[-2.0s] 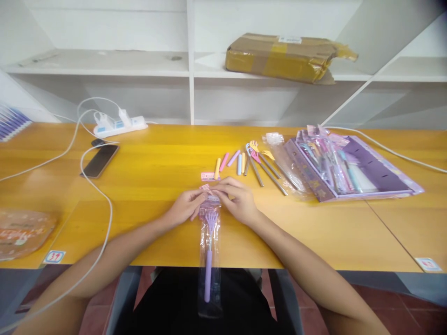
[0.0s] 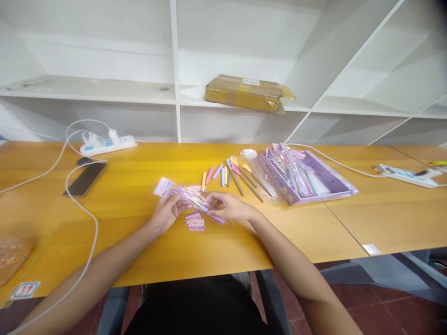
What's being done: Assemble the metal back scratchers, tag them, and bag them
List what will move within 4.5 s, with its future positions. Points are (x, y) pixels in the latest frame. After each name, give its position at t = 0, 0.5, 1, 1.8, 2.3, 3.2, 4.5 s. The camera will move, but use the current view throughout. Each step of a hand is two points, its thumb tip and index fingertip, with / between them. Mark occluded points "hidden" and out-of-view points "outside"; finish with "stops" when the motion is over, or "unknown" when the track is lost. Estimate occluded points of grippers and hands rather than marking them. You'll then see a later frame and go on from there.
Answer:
purple back scratcher in clear bag: (194, 202) (215, 168) (290, 169) hidden hidden hidden hidden
telescopic metal back scratcher with yellow claw: (245, 174) hidden hidden (247, 173) (252, 159) (227, 181) (223, 184)
yellow handle grip: (204, 181) (204, 181) (204, 181) (204, 181) (201, 181) (190, 199) (189, 199)
left hand: (184, 192)/(183, 194) (181, 191)/(182, 195) (186, 202)/(186, 202) (190, 197)/(194, 192) (202, 187)/(197, 187) (188, 202)/(188, 208) (184, 201)/(187, 205)
right hand: (207, 215)/(208, 208) (224, 192)/(219, 184) (300, 177)/(297, 169) (248, 177)/(249, 179) (250, 170)/(252, 168) (236, 172)/(228, 179) (228, 180)/(221, 186)

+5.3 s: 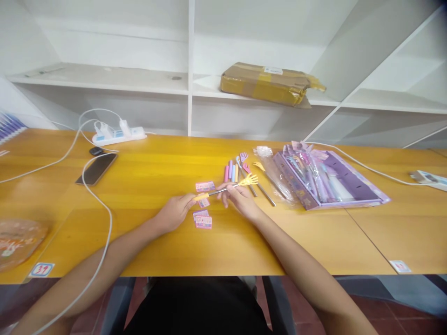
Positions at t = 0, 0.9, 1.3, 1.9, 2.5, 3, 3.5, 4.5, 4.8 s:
telescopic metal back scratcher with yellow claw: (229, 188) (226, 190) (221, 194) (216, 192) (211, 203) (239, 206) (237, 205) (205, 197) (205, 193)
yellow handle grip: (198, 198) (198, 199) (199, 202) (197, 199) (182, 206) (132, 210) hidden (184, 198) (180, 195)
left hand: (195, 200)/(199, 201) (195, 201)/(199, 201) (197, 204)/(202, 200) (196, 197)/(193, 210) (197, 208)/(199, 207) (141, 205)/(139, 211) unknown
right hand: (228, 186)/(217, 191) (238, 178)/(236, 181) (225, 186)/(227, 189) (224, 191)/(225, 185) (229, 203)/(220, 201) (330, 202)/(316, 197) (327, 207)/(323, 206) (228, 197)/(222, 192) (234, 195)/(224, 188)

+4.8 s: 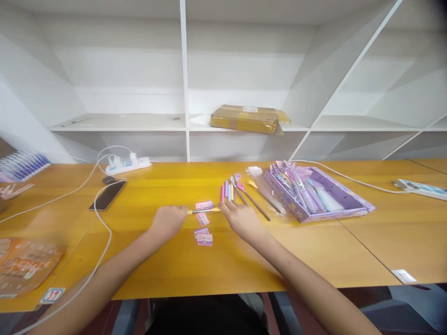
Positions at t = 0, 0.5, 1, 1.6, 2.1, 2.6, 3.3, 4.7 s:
telescopic metal back scratcher with yellow claw: (206, 211) (225, 208) (228, 211) (222, 205) (207, 221) (208, 217) (227, 213) (209, 204)
yellow handle grip: (183, 213) (132, 210) (137, 216) (174, 212) (186, 223) (184, 220) (137, 220) (194, 214)
left hand: (180, 213)/(179, 216) (124, 211)/(126, 214) (138, 216)/(134, 220) (178, 215)/(173, 216) (194, 225)/(188, 225) (190, 221)/(183, 222) (142, 222)/(135, 226) (197, 213)/(196, 222)
right hand: (231, 211)/(222, 205) (315, 207)/(306, 200) (314, 209)/(318, 216) (265, 205)/(265, 207) (224, 221)/(224, 220) (233, 220)/(227, 217) (312, 212)/(312, 212) (228, 197)/(229, 199)

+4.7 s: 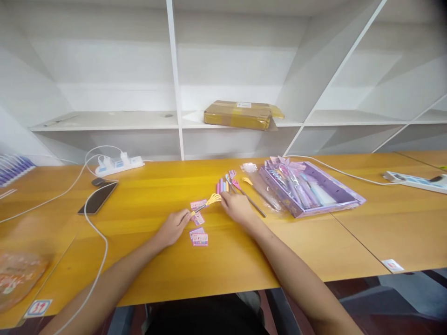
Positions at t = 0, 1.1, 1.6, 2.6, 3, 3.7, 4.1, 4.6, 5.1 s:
telescopic metal back scratcher with yellow claw: (204, 205) (205, 212) (199, 202) (205, 207) (227, 199) (211, 214) (205, 218) (204, 221) (202, 223)
yellow handle grip: (189, 216) (190, 219) (185, 217) (196, 219) (227, 220) (222, 235) hidden hidden hidden
clear plastic bag: hidden (266, 183) (263, 189) (181, 245) (167, 218) (173, 201) (155, 199) (161, 198) (161, 199)
left hand: (192, 214)/(190, 223) (192, 218)/(190, 226) (191, 216)/(197, 215) (200, 225)/(197, 233) (178, 204)/(174, 216) (191, 216)/(194, 214) (176, 203)/(178, 207) (182, 207)/(183, 209) (189, 216)/(190, 214)
right hand: (223, 196)/(224, 198) (267, 190)/(270, 194) (244, 183)/(241, 179) (202, 210)/(201, 213) (225, 190)/(224, 199) (199, 224)/(201, 220) (204, 219)/(208, 230) (204, 221)/(196, 220) (201, 224)/(193, 215)

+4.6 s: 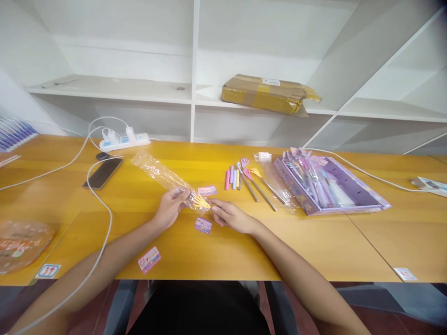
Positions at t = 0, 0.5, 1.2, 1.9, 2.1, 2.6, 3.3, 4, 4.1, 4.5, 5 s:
telescopic metal back scratcher with yellow claw: (212, 207) (209, 209) (191, 195) (174, 194) (173, 194) (175, 188) (186, 191) (185, 191) (186, 193) (186, 191) (185, 206)
yellow handle grip: hidden hidden (208, 202) (193, 204) (191, 206) (188, 201) (197, 207) (198, 207) (200, 209) (200, 209) (193, 227)
clear plastic bag: (168, 179) (168, 180) (156, 183) (170, 191) (172, 192) (174, 187) (182, 186) (182, 189) (183, 190) (184, 189) (183, 204)
left hand: (190, 191)/(190, 193) (197, 200)/(198, 199) (190, 194)/(190, 193) (198, 202)/(201, 203) (203, 211)/(205, 211) (198, 202)/(199, 204) (203, 212)/(205, 210) (206, 218)/(207, 208) (207, 219)/(207, 210) (207, 219)/(208, 209) (177, 179)/(177, 181)
right hand: (212, 207)/(203, 205) (208, 210)/(200, 199) (213, 205)/(213, 213) (208, 214)/(211, 208) (202, 219)/(208, 212) (209, 221)/(205, 216) (207, 216)/(205, 212) (205, 212)/(207, 211) (206, 212)/(210, 216) (208, 207)/(210, 215) (203, 227)/(206, 228)

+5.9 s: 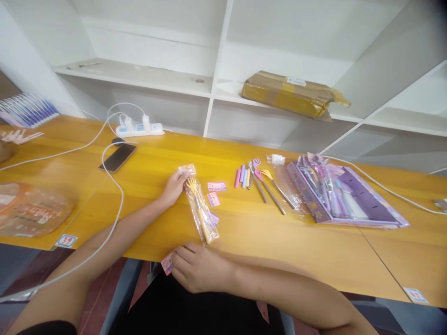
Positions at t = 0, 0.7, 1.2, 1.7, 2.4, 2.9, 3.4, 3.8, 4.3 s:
telescopic metal back scratcher with yellow claw: (198, 204) (195, 241) stops
yellow handle grip: (204, 226) (190, 270) (187, 272) stops
clear plastic bag: (198, 205) (193, 251) stops
pink and purple label card: (168, 263) (215, 200) (220, 198) (213, 192) (214, 192) (211, 196) (209, 199) (208, 200) (205, 202)
left hand: (190, 171)/(190, 176) (208, 191)/(206, 201) (208, 193)/(207, 199) (209, 192)/(212, 195) (212, 201)/(213, 195) (212, 201)/(212, 195) (206, 190)/(207, 197) (206, 189)/(206, 195) (204, 186)/(205, 191)
right hand: (174, 272)/(180, 271) (216, 203)/(221, 205) (223, 203)/(233, 207) (220, 195)/(215, 193) (220, 196)/(219, 187) (218, 201)/(211, 192) (216, 203)/(210, 195) stops

